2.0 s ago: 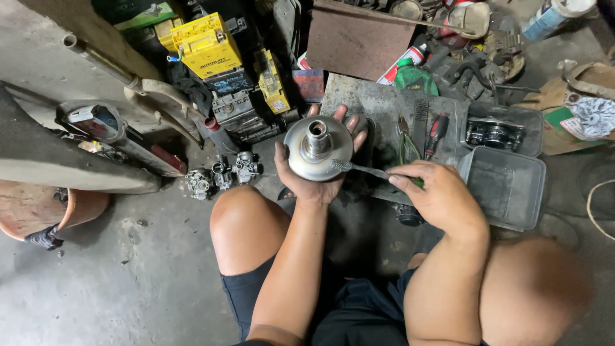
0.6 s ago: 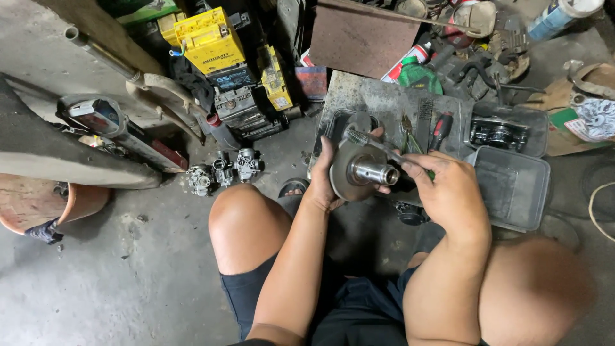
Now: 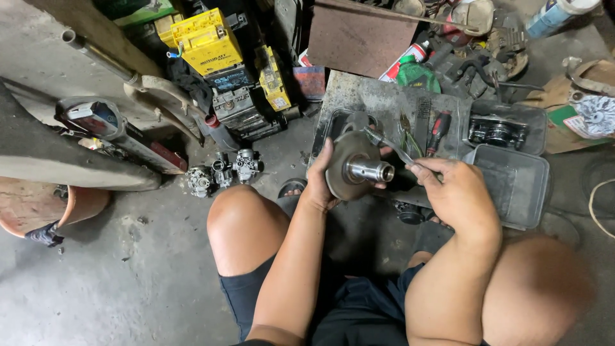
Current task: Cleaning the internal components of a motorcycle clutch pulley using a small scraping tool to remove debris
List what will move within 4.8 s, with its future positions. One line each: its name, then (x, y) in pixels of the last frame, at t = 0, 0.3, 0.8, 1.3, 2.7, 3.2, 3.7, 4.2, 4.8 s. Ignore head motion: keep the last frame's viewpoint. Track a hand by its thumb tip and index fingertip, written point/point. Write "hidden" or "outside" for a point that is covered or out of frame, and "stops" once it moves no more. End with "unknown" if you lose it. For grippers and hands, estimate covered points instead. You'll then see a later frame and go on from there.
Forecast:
metal clutch pulley half with shaft: (355, 167) (342, 158) (324, 148) (317, 148) (351, 148) (369, 160) (379, 163) (382, 146) (355, 142)
green-handled toothbrush: (402, 155) (402, 155) (396, 156) (384, 158) (376, 154) (407, 133) (397, 142) (441, 122) (401, 123)
left hand: (323, 135)/(368, 129) (304, 131)/(356, 114) (276, 135)/(333, 108) (270, 138)/(323, 111) (354, 148)/(342, 119) (398, 187)/(367, 119) (401, 199)/(379, 119) (330, 125)/(362, 119) (306, 130)/(348, 121)
right hand: (422, 172)/(415, 169) (419, 172)/(414, 168) (413, 171)/(407, 165) (397, 168)/(394, 162) (391, 163)/(384, 158) (406, 152)/(412, 158) (392, 158)/(411, 178) (421, 140)/(419, 153) (390, 138)/(393, 146)

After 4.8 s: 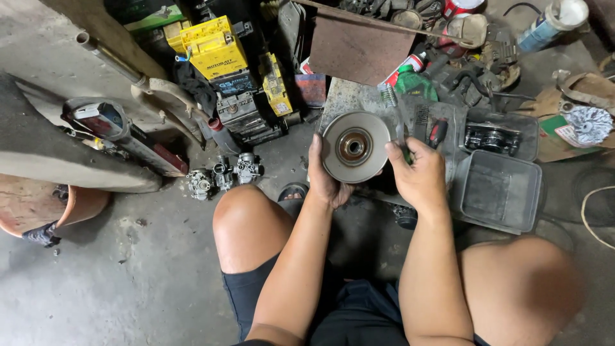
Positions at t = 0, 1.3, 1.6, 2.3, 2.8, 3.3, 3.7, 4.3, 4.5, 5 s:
metal clutch pulley half with shaft: (356, 147) (312, 139) (313, 138) (323, 143) (344, 150) (327, 142) (316, 141) (325, 142) (324, 143) (334, 144)
green-handled toothbrush: (400, 130) (381, 166) (387, 153) (377, 148) (376, 142) (381, 149) (367, 170) (365, 148) (361, 158) (370, 149)
left hand: (309, 135)/(348, 127) (267, 146)/(297, 125) (269, 146)/(295, 127) (276, 143)/(307, 127) (300, 139)/(338, 130) (287, 136)/(317, 124) (279, 144)/(300, 127) (296, 140)/(306, 138) (292, 143)/(301, 141) (297, 137)/(320, 127)
right hand: (389, 144)/(392, 152) (392, 169)/(395, 175) (401, 159)/(405, 170) (386, 152)/(394, 160) (382, 147)/(388, 150) (391, 153)/(395, 163) (381, 173)/(382, 186) (371, 159)/(378, 166) (369, 168)/(375, 179) (375, 157)/(380, 165)

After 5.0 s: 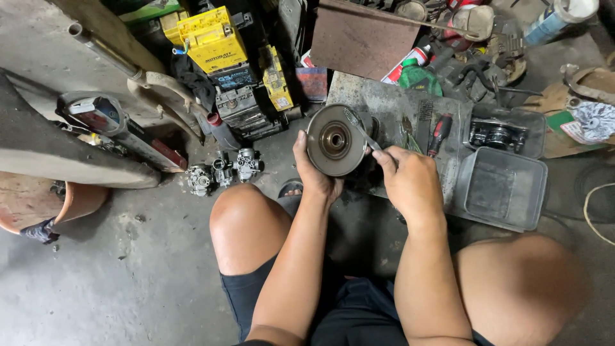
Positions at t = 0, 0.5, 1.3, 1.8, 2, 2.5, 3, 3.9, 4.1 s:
metal clutch pulley half with shaft: (335, 140) (358, 153) (315, 137) (308, 136) (305, 135) (305, 136) (311, 137) (328, 140) (322, 138)
green-handled toothbrush: (373, 145) (383, 147) (379, 165) (367, 174) (367, 173) (389, 152) (358, 166) (356, 162) (363, 161)
left hand: (298, 132)/(321, 122) (327, 131)/(354, 129) (287, 138)/(293, 136) (279, 143)/(282, 136) (276, 143)/(280, 135) (272, 143)/(282, 127) (272, 144)/(291, 125) (289, 138)/(308, 123) (279, 140)/(305, 122)
right hand: (378, 153)/(382, 162) (389, 149)/(400, 151) (392, 170)/(400, 181) (376, 177)/(379, 179) (378, 176)/(380, 178) (403, 156)/(404, 170) (370, 166)/(372, 181) (368, 163)/(369, 174) (379, 163)/(380, 172)

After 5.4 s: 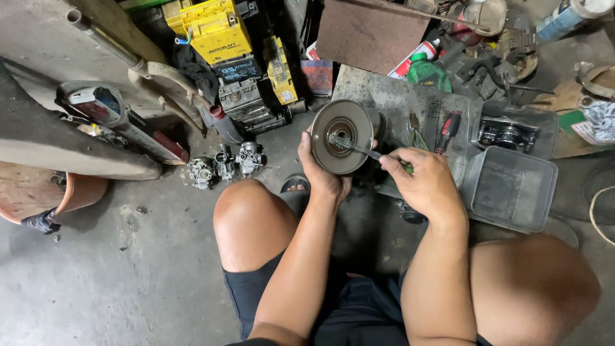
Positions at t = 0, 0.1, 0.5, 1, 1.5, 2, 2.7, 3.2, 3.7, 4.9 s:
metal clutch pulley half with shaft: (342, 137) (342, 136) (342, 138) (337, 136) (328, 133) (325, 133) (330, 133) (334, 136) (327, 137) (358, 152)
green-handled toothbrush: (372, 154) (371, 155) (372, 148) (376, 160) (373, 163) (371, 165) (375, 159) (368, 168) (370, 184) (388, 149)
left hand: (303, 132)/(319, 117) (302, 131)/(317, 118) (303, 134)/(318, 120) (296, 133)/(321, 116) (295, 131)/(303, 124) (310, 134)/(291, 128) (317, 133)/(298, 126) (315, 134)/(304, 126) (307, 135)/(299, 133) (332, 118)/(365, 134)
right hand: (385, 156)/(385, 165) (386, 158)/(388, 168) (387, 154)/(388, 167) (393, 163)/(391, 174) (390, 167)/(389, 180) (384, 177)/(384, 189) (388, 169)/(384, 187) (371, 177)/(370, 188) (374, 191)/(374, 205) (395, 149)/(397, 152)

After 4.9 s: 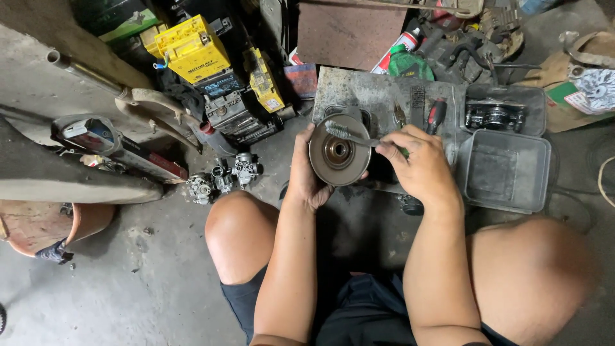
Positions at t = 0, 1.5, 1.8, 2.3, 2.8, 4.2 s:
metal clutch pulley half with shaft: (339, 150) (315, 140) (302, 138) (299, 139) (292, 140) (321, 146)
green-handled toothbrush: (370, 143) (367, 166) (370, 168) (365, 169) (364, 154) (367, 140)
left hand: (309, 120)/(345, 131) (306, 140)/(285, 131) (280, 145)/(271, 135) (268, 151)/(270, 135) (252, 149)/(272, 133) (287, 124)/(317, 127)
right hand: (376, 143)/(380, 145) (377, 166)/(378, 183) (383, 169)/(387, 177) (370, 172)/(375, 173) (377, 155)/(380, 171) (377, 145)/(379, 157)

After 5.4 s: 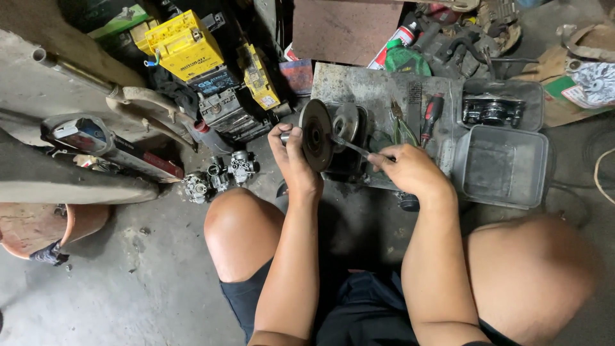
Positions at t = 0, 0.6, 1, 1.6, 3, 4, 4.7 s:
metal clutch pulley half with shaft: (315, 136) (317, 131) (316, 132) (329, 135) (325, 136) (306, 133) (317, 137)
green-handled toothbrush: (364, 153) (357, 164) (353, 156) (365, 142) (354, 149) (361, 158) (360, 131)
left hand: (294, 128)/(287, 126) (284, 133)/(291, 126) (277, 136)/(288, 124) (286, 135)/(305, 121) (281, 136)/(302, 124) (274, 138)/(283, 137) (283, 128)/(302, 121)
right hand: (377, 157)/(376, 173) (372, 166)/(372, 182) (366, 160)/(369, 172) (377, 143)/(377, 158) (363, 150)/(367, 164) (376, 162)/(378, 179) (367, 137)/(373, 146)

